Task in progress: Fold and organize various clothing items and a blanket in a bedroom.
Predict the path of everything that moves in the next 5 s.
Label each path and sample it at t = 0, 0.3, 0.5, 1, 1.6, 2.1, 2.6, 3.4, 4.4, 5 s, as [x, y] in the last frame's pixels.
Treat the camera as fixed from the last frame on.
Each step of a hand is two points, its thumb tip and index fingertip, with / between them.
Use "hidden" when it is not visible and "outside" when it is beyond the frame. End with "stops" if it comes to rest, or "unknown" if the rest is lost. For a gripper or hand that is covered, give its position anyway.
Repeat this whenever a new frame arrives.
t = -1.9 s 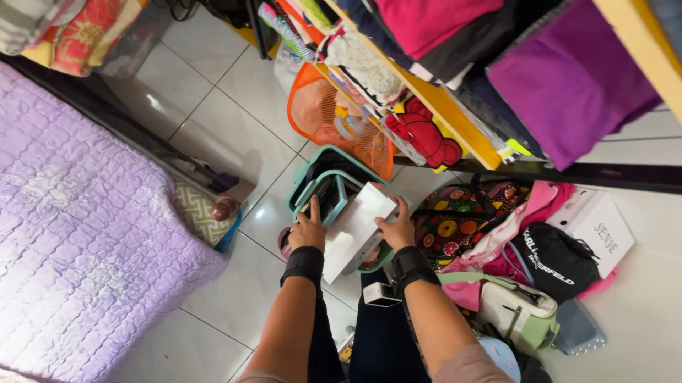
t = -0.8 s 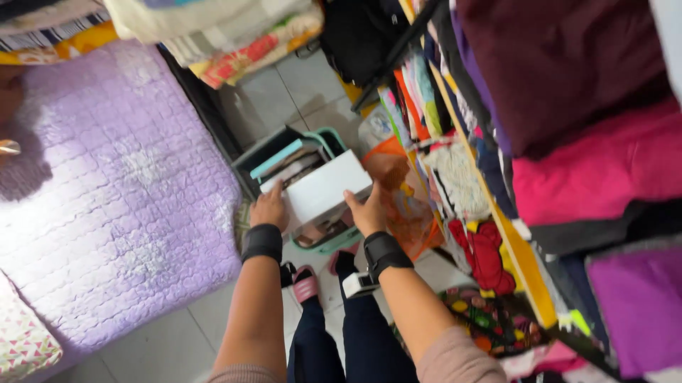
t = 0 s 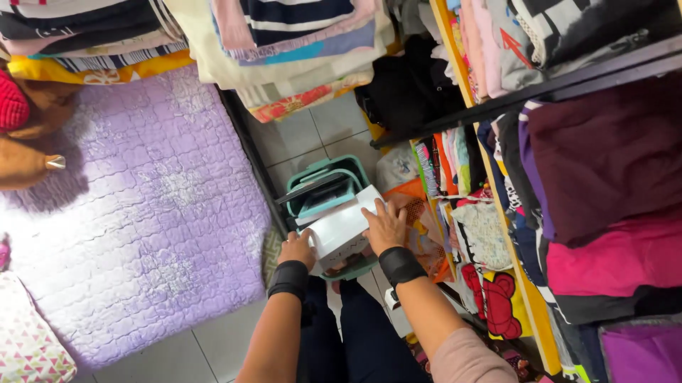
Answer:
white SENSE box: [343, 226] [327, 198] [325, 172] [333, 161] [344, 99] stops
mint green basket: [332, 207] [320, 186] [316, 171] [326, 156] [327, 117] stops
left hand: [313, 250]/[311, 231] [297, 219]/[292, 200] [284, 189]/[278, 178] [284, 192]/[280, 170] [233, 291]/[218, 281] outside outside outside outside outside
right hand: [365, 232]/[363, 209] [348, 195]/[345, 171] [338, 165]/[339, 140] [332, 152]/[325, 131] [299, 220]/[286, 197] outside/[103, 382] outside outside outside outside

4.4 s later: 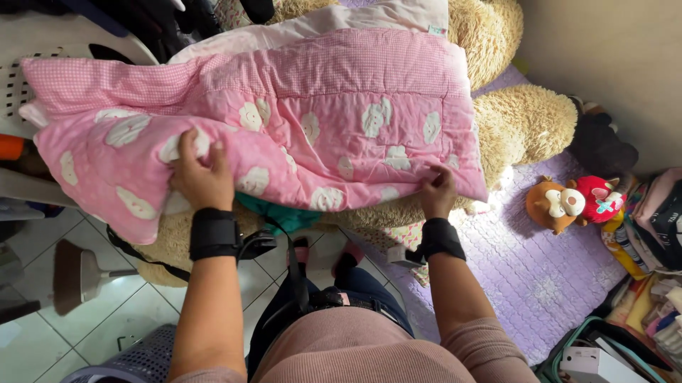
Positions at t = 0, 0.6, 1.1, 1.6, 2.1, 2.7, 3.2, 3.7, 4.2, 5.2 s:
pink cloud blanket: [272, 128] [359, 112] outside stops
purple laundry basket: [133, 362] [133, 362] [133, 362] [133, 362] [133, 362] [133, 362] [133, 362] outside outside outside
left hand: [220, 143]/[195, 129] [353, 198]/[357, 188] outside outside outside outside outside outside outside outside
right hand: [425, 179]/[432, 168] [449, 231]/[470, 221] outside outside outside outside outside outside outside outside

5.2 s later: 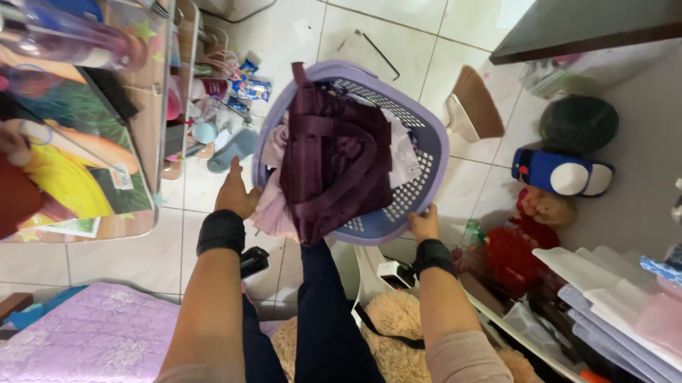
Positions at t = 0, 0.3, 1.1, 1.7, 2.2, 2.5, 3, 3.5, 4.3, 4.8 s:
purple laundry basket: [352, 154] [332, 145] [300, 205] [161, 286] outside outside outside outside stops
maroon quilted bag: [332, 160] [316, 152] [291, 215] [166, 291] outside outside outside outside outside outside
pink-wrapped flower bouquet: [273, 197] [255, 185] [230, 266] outside outside outside outside outside stops
left hand: [259, 187]/[235, 155] [247, 180]/[225, 154] [212, 275]/[203, 242] [69, 361]/[41, 348] outside outside outside outside unknown
right hand: [409, 212]/[419, 200] [397, 208]/[408, 192] [386, 232]/[393, 215] [330, 245]/[335, 225] [26, 340]/[26, 307] outside outside outside unknown

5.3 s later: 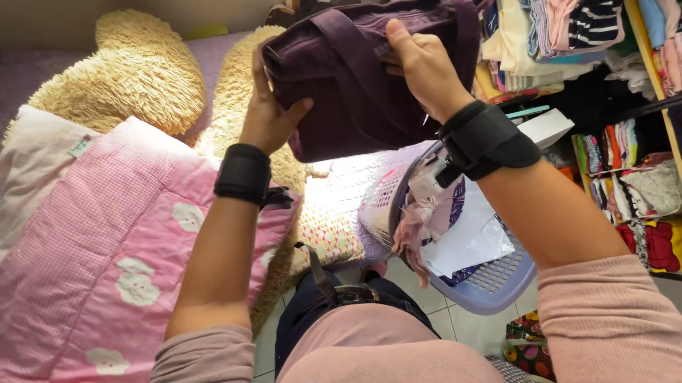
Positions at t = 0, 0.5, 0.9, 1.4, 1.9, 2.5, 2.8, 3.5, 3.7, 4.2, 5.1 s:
maroon quilted bag: [362, 80] [314, 153] stops
pink-wrapped flower bouquet: [421, 218] [421, 218] [399, 205] [467, 209] [519, 284] [494, 349] outside outside outside outside outside
left hand: [307, 100]/[255, 42] [287, 157]/[286, 144] [355, 243]/[357, 221] [380, 253]/[376, 224] [453, 282]/[453, 195] [447, 311]/[447, 290] [470, 331]/[479, 307] [466, 349]/[479, 334] [482, 364]/[504, 347] [494, 330]/[472, 317] outside
right hand: [392, 31]/[383, 64] [411, 143]/[399, 143] [382, 209]/[392, 242] [441, 273]/[432, 242] [448, 291]/[451, 257] [434, 355]/[456, 325] outside/[456, 364] outside outside outside outside/[628, 375]

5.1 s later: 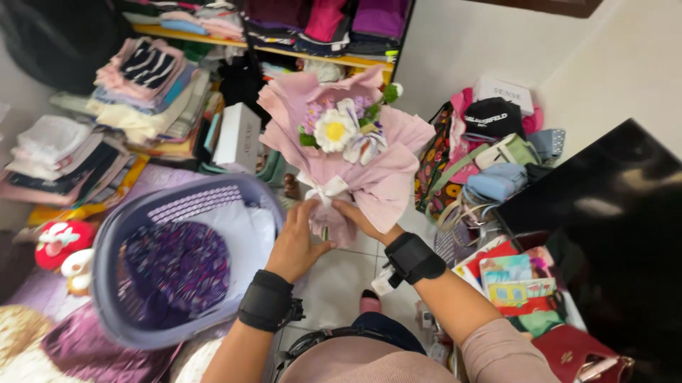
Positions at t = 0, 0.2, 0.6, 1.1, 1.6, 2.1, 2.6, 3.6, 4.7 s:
pink-wrapped flower bouquet: [343, 144] [377, 100] [408, 62] outside outside outside outside hidden hidden
purple patterned cap: [179, 266] [179, 266] [179, 266] [179, 266] [179, 266] [179, 266] [179, 266] [179, 266] [273, 162]
left hand: [332, 244]/[315, 202] [353, 202]/[331, 150] [364, 143]/[359, 106] [323, 21]/[305, 6] outside outside outside [255, 214]/[235, 220] [297, 168]/[275, 158]
right hand: [336, 204]/[336, 192] [356, 158]/[354, 140] [385, 133]/[391, 107] [356, 42]/[356, 15] outside outside outside [299, 180]/[274, 175] [290, 164]/[265, 144]

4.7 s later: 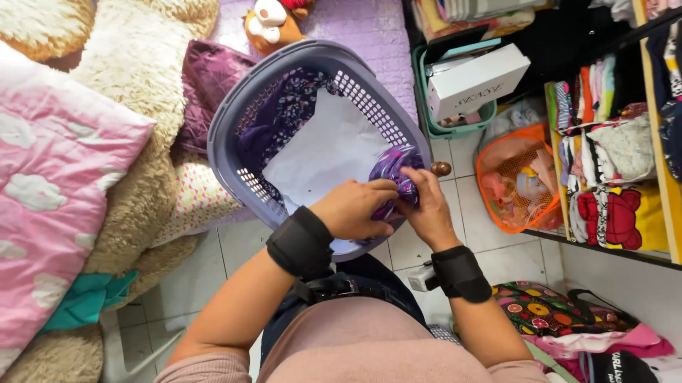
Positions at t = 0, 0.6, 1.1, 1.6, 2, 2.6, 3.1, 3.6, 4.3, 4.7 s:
purple laundry basket: [318, 149] [318, 149] [318, 149] [318, 149] [318, 149] [318, 149] [323, 170] [327, 159] [322, 144] [320, 138]
purple patterned cap: [396, 176] [327, 155] [180, 145] [206, 142] [195, 103] [208, 105] stops
left hand: [386, 232]/[392, 194] [289, 201]/[289, 166] [143, 204]/[109, 177] [138, 194]/[111, 167] [198, 176]/[178, 142] [274, 210]/[257, 180] [273, 220]/[216, 203] [280, 216]/[224, 196] [297, 109]/[285, 107] [319, 142]/[309, 118]
right hand: [397, 205]/[409, 169] [408, 198]/[420, 162] [316, 228]/[311, 212] [263, 242]/[258, 226] [310, 223]/[305, 210] [381, 190]/[368, 175] [398, 174]/[390, 149] [431, 169]/[416, 148] [415, 200]/[412, 160] [418, 206]/[411, 154]

